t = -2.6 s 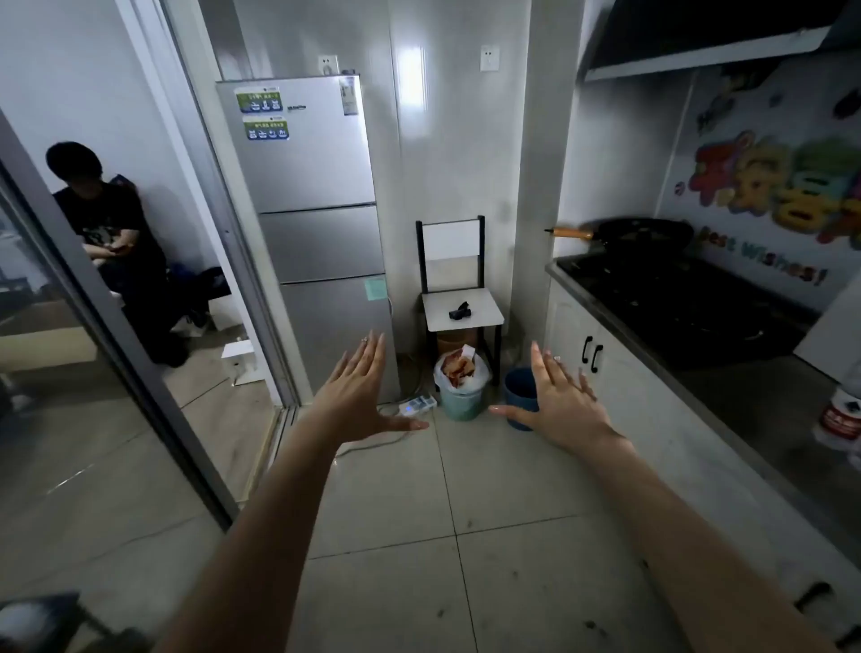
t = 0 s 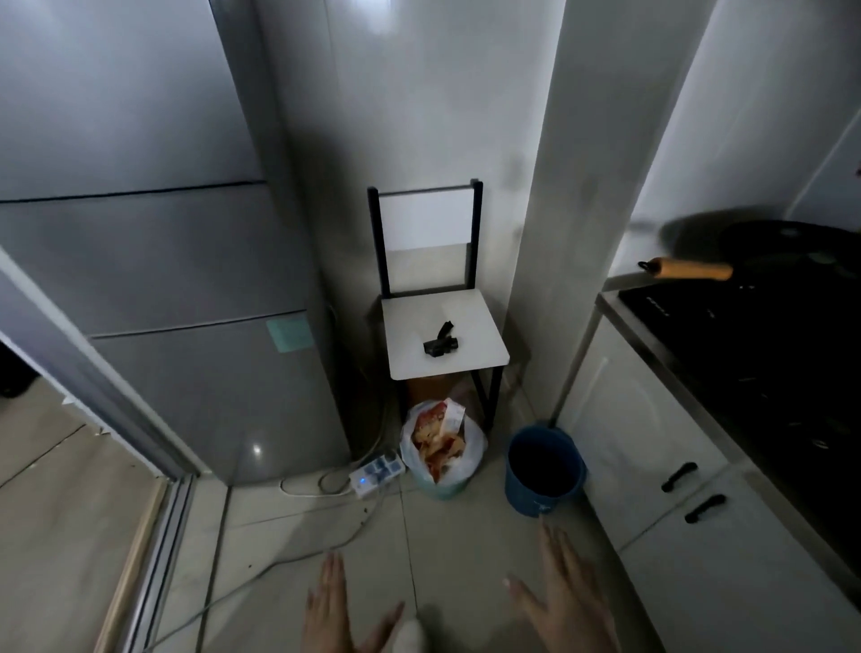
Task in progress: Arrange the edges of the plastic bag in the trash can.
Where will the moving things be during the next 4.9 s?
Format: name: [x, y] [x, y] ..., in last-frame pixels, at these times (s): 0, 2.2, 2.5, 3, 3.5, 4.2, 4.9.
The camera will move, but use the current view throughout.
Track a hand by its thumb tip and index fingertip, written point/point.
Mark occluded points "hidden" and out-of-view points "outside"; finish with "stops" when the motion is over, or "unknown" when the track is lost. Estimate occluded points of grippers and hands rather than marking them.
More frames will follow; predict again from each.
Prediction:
white plastic trash bag with paper waste: [443, 442] [442, 441] [442, 443] [443, 443] [444, 436] [447, 418] [446, 411]

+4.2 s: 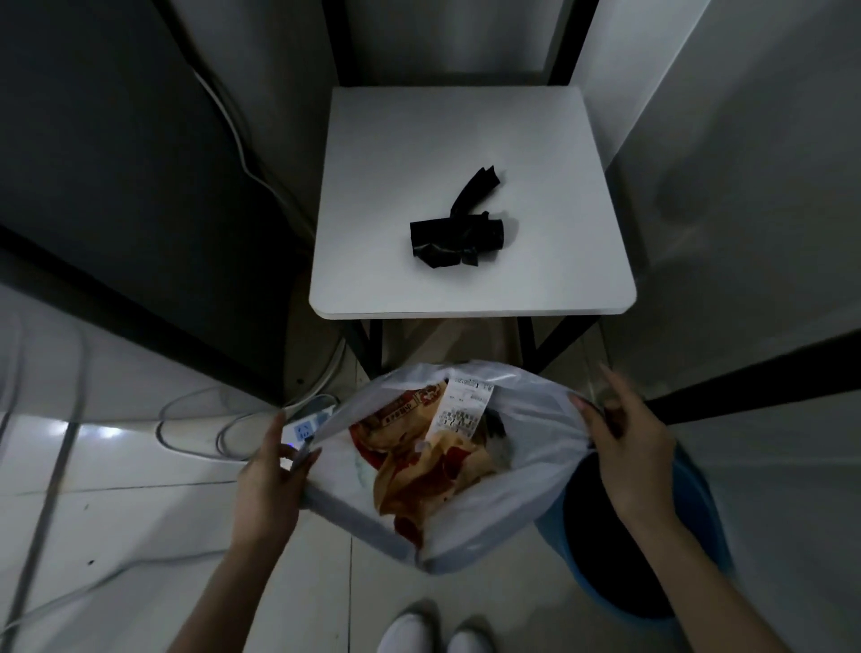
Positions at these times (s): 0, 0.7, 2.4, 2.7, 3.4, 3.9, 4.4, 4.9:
white plastic trash bag with paper waste: [437, 460] [437, 446] [446, 455] [443, 451] [460, 506] [458, 516] [474, 509] [478, 526]
left hand: [314, 453]/[285, 408] [303, 401]/[312, 409] [418, 338]/[424, 325] [401, 329]/[410, 319] [323, 436]/[323, 439] [325, 474]/[328, 464] [342, 491]/[341, 482] [329, 496]/[327, 496]
right hand: [578, 401]/[596, 364] [589, 401]/[591, 387] [504, 511]/[595, 465] [469, 587]/[443, 573] [623, 524]/[629, 526] [598, 546]/[613, 551] [614, 542]/[606, 564] [650, 545]/[636, 564]

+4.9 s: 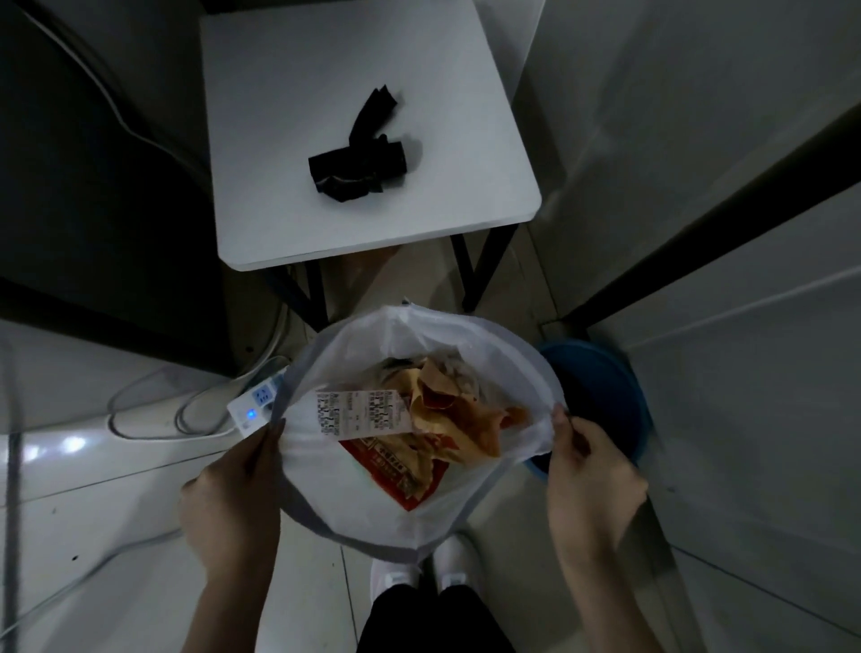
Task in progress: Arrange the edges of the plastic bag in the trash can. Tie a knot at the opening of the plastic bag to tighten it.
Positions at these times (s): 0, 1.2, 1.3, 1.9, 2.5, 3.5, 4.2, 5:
white plastic trash bag with paper waste: [414, 428] [439, 387] [436, 376] [439, 373] [454, 330] [448, 362] [442, 359] [426, 348]
left hand: [271, 431]/[272, 433] [207, 373]/[244, 405] [224, 358]/[257, 390] [348, 353]/[372, 365] [481, 345]/[487, 334] [439, 345]/[448, 331] [429, 388]/[446, 371] [445, 353]/[450, 389]
right hand: [561, 413]/[552, 431] [677, 377]/[654, 388] [681, 364]/[653, 366] [539, 369]/[526, 353] [423, 393]/[415, 361] [467, 355]/[450, 368] [453, 373]/[445, 398] [457, 356]/[457, 365]

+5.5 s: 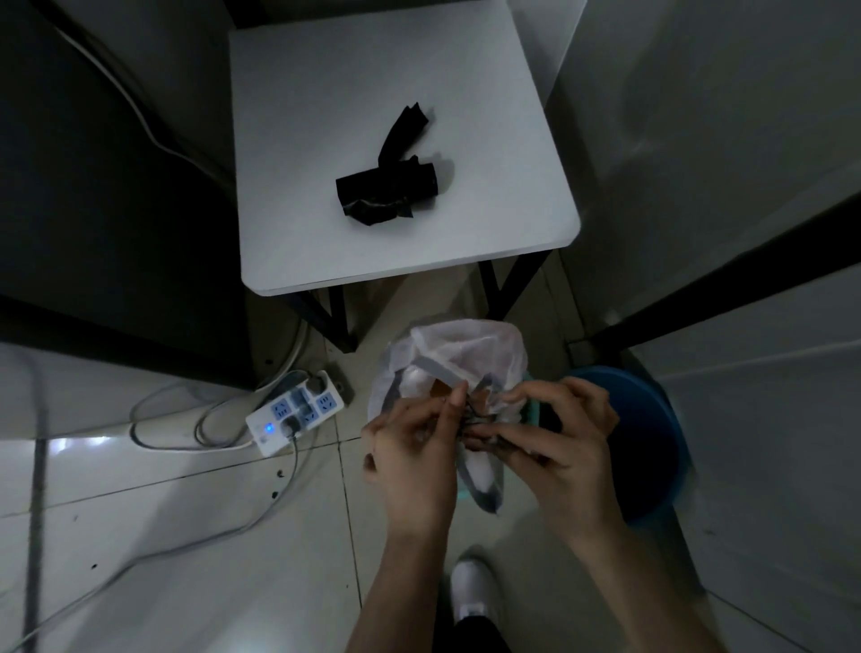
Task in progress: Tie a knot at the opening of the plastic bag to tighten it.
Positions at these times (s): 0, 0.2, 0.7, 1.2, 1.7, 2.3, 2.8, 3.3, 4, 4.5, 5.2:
white plastic trash bag with paper waste: [453, 393] [450, 396] [447, 428] [452, 437] [449, 432] [446, 428] [447, 418] [450, 417] [432, 393] [99, 484] outside
left hand: [465, 386]/[476, 402] [423, 376]/[436, 399] [371, 401]/[392, 419] [428, 444]/[402, 464] [381, 440]/[387, 474] [376, 471]/[378, 480] [476, 511]/[488, 467] [464, 489]/[456, 446] [441, 458]/[422, 410] [20, 597]/outside outside
right hand: [483, 427]/[476, 413] [477, 433]/[480, 422] [527, 452]/[523, 462] [505, 477]/[512, 487] [521, 473]/[529, 503] [519, 488]/[528, 518] [476, 483]/[481, 503] [479, 489]/[481, 432] [431, 416]/[421, 401] [90, 564]/[103, 537] outside

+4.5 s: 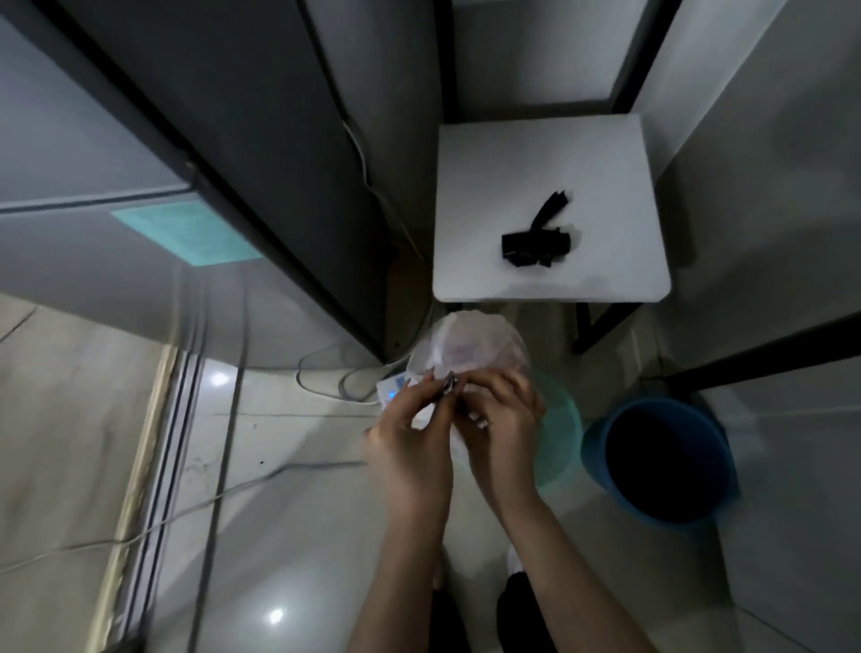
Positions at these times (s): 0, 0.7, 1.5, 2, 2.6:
white plastic trash bag with paper waste: [467, 366] [370, 382] [348, 349] [329, 401] [383, 389]
left hand: [452, 393]/[449, 370] [383, 395]/[371, 371] [338, 376]/[323, 352] [353, 403]/[352, 394] [398, 370]/[404, 370]
right hand: [447, 397]/[445, 391] [385, 394]/[389, 394] [338, 378]/[339, 368] [351, 419]/[347, 412] [410, 389]/[414, 380]

